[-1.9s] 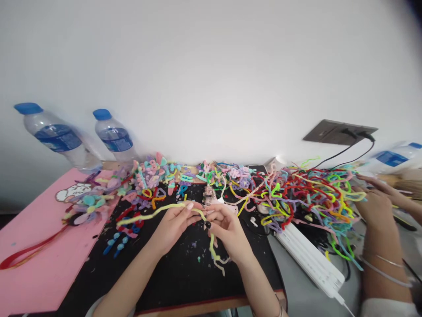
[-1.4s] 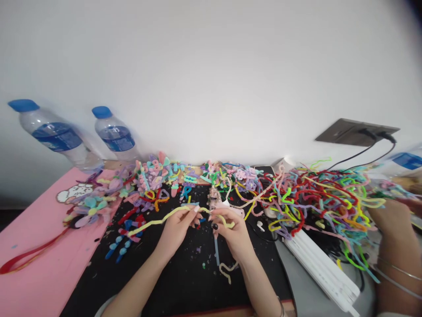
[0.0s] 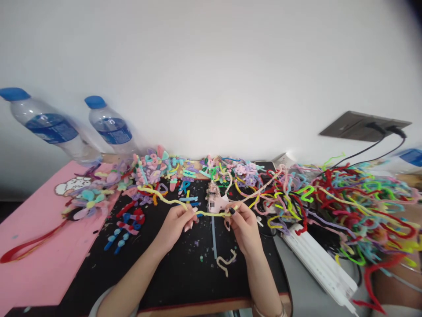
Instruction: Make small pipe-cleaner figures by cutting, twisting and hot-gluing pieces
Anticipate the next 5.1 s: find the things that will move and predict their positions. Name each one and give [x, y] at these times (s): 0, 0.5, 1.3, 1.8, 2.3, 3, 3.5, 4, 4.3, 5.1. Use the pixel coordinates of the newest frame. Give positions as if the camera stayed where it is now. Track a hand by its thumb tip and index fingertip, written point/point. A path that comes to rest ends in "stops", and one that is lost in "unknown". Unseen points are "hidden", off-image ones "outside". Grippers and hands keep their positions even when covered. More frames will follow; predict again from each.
pale yellow pipe cleaner: [187, 207] [186, 207] [194, 216] [194, 216] [190, 212] [196, 212] [205, 221] [216, 224] [218, 228] [218, 222]
left hand: [198, 208]/[194, 222] [196, 208]/[193, 224] [202, 217]/[196, 231] [201, 214]/[197, 230] [201, 215]/[197, 231] [192, 202]/[197, 206] [207, 215]/[206, 229] [197, 208]/[202, 216] [197, 218]/[196, 218] [184, 200]/[182, 200]
right hand: [232, 209]/[231, 211] [226, 212]/[230, 212] [237, 207]/[240, 206] [237, 207]/[237, 210] [241, 205]/[239, 208] [234, 211]/[235, 205] [213, 220]/[217, 232] [218, 220]/[224, 234] [221, 223]/[227, 234] [221, 220]/[229, 230]

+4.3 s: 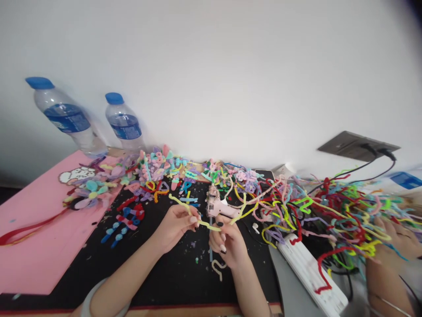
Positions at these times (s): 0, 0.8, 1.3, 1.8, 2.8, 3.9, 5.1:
pale yellow pipe cleaner: [218, 229] [217, 224] [223, 220] [227, 219] [240, 246] [231, 235] [228, 231]
left hand: [199, 217]/[196, 217] [186, 199]/[184, 199] [184, 196]/[184, 195] [186, 199]/[183, 196] [201, 229]/[197, 237] [204, 217]/[203, 225] [202, 218]/[195, 224]
right hand: [220, 224]/[225, 236] [220, 222]/[227, 233] [228, 218]/[235, 230] [229, 218]/[230, 226] [216, 223]/[214, 232] [218, 225]/[214, 239] [219, 226]/[211, 242]

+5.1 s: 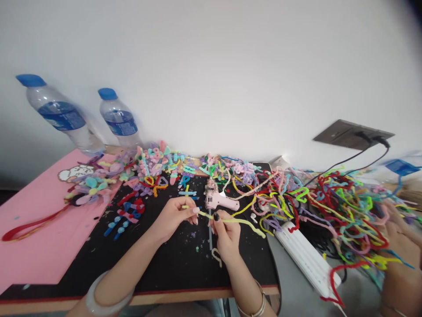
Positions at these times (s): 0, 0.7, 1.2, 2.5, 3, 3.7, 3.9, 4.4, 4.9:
pale yellow pipe cleaner: [226, 220] [211, 217] [214, 206] [213, 205] [215, 203] [219, 203] [219, 201] [219, 212] [223, 207]
left hand: [200, 209]/[194, 215] [194, 204]/[196, 205] [193, 194]/[199, 199] [196, 211]/[191, 215] [196, 213]/[201, 200] [194, 208]/[199, 210] [194, 208]/[198, 211] [198, 216]/[199, 221] [196, 211]/[198, 214]
right hand: [217, 215]/[210, 231] [209, 215]/[204, 226] [205, 204]/[203, 211] [206, 203]/[206, 203] [211, 200]/[212, 200] [212, 200]/[211, 203] [212, 200]/[213, 202] [200, 210]/[206, 220] [206, 204]/[210, 213]

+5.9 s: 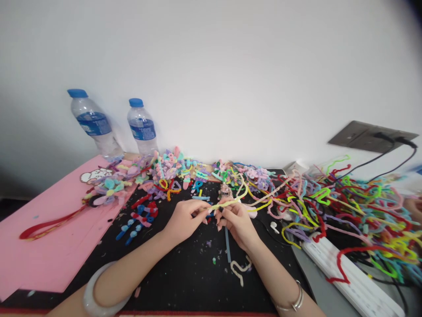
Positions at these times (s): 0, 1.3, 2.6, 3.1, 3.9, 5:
left hand: [209, 210]/[212, 211] [220, 223]/[218, 230] [210, 203]/[211, 208] [207, 209]/[210, 208] [204, 206]/[207, 207] [206, 199]/[204, 196]
right hand: [220, 209]/[221, 204] [221, 212]/[224, 216] [232, 202]/[234, 207] [230, 202]/[231, 207] [225, 205]/[227, 208] [221, 207]/[222, 214]

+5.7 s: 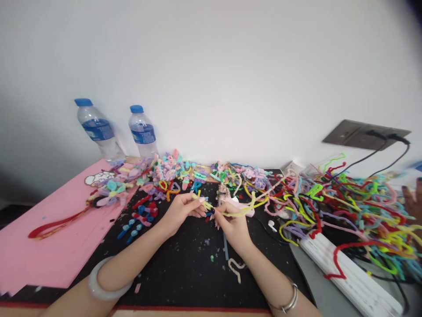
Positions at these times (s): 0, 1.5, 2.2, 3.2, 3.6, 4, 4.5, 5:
pale yellow pipe cleaner: [234, 214] [213, 243] [211, 243] [211, 241] [210, 243] [212, 237] [200, 215] [194, 211]
left hand: [206, 199]/[204, 208] [211, 216]/[200, 224] [206, 205]/[204, 213] [205, 204]/[203, 213] [206, 208]/[204, 217] [204, 205]/[201, 213] [190, 190]/[190, 194] [183, 185]/[182, 189]
right hand: [214, 210]/[215, 219] [231, 200]/[230, 211] [229, 199]/[230, 209] [228, 199]/[227, 208] [228, 200]/[227, 209] [228, 200]/[226, 199] [238, 215]/[229, 199] [237, 213]/[235, 193]

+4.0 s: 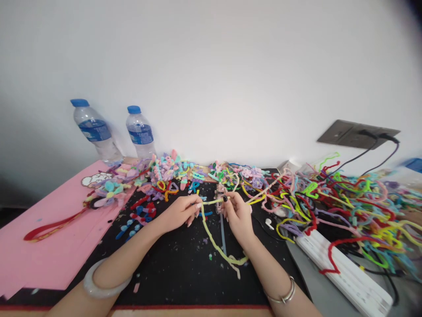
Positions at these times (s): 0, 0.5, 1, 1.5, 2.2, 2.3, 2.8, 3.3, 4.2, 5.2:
pale yellow pipe cleaner: [210, 236] [198, 214] [192, 211] [188, 240] [198, 233] [201, 231] [205, 234] [205, 233] [203, 231] [202, 230]
pink hot glue gun: [223, 197] [225, 202] [226, 202] [232, 201] [237, 203] [232, 206] [229, 208] [229, 207] [227, 209] [226, 213]
left hand: [202, 204]/[199, 213] [188, 190]/[189, 194] [181, 185]/[180, 189] [186, 199]/[184, 204] [188, 198]/[188, 204] [190, 199]/[190, 205] [196, 203]/[195, 210] [196, 203]/[195, 210] [193, 202]/[193, 207] [190, 198]/[190, 204]
right hand: [226, 200]/[224, 198] [236, 214]/[227, 198] [235, 212]/[233, 193] [236, 209]/[237, 193] [232, 209]/[231, 206] [229, 213]/[228, 210] [224, 216]/[225, 213] [224, 215]/[224, 212] [223, 217]/[220, 212] [223, 220]/[221, 215]

